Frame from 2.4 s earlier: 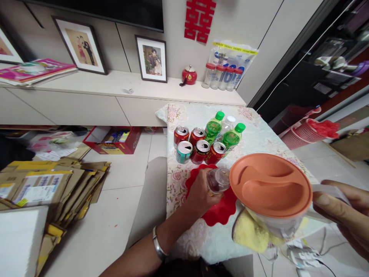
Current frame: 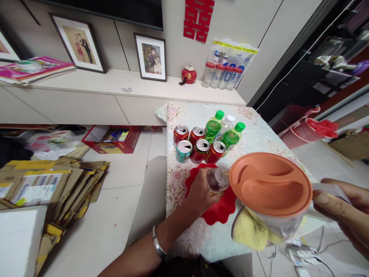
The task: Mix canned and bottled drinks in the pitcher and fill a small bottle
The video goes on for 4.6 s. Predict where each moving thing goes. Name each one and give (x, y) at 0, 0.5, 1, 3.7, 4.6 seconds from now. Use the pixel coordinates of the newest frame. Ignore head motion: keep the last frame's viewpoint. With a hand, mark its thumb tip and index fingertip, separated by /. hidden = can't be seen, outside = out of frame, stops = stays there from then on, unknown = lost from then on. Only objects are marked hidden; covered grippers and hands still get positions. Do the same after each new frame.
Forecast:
clear pitcher with orange lid: (270, 192) (270, 192) (271, 192) (271, 193) (316, 175)
right hand: (310, 204)/(307, 196) (312, 202)/(306, 195) (311, 203)/(306, 195) (307, 204)/(308, 195) (368, 185)/outside

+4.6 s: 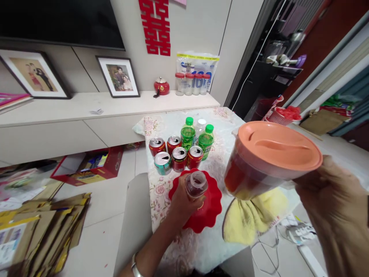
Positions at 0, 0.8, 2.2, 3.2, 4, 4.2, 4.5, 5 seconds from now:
clear pitcher with orange lid: (265, 162) (234, 153) stops
white bottle cap: hidden (232, 191) (228, 189) (199, 177) stops
right hand: (303, 160)/(319, 175) (257, 152)/(252, 155) (225, 192)/(225, 183) (196, 181)/(195, 176) (199, 188)/(189, 163) (201, 182)/(191, 163) (197, 188)/(194, 160) (199, 183)/(193, 168)

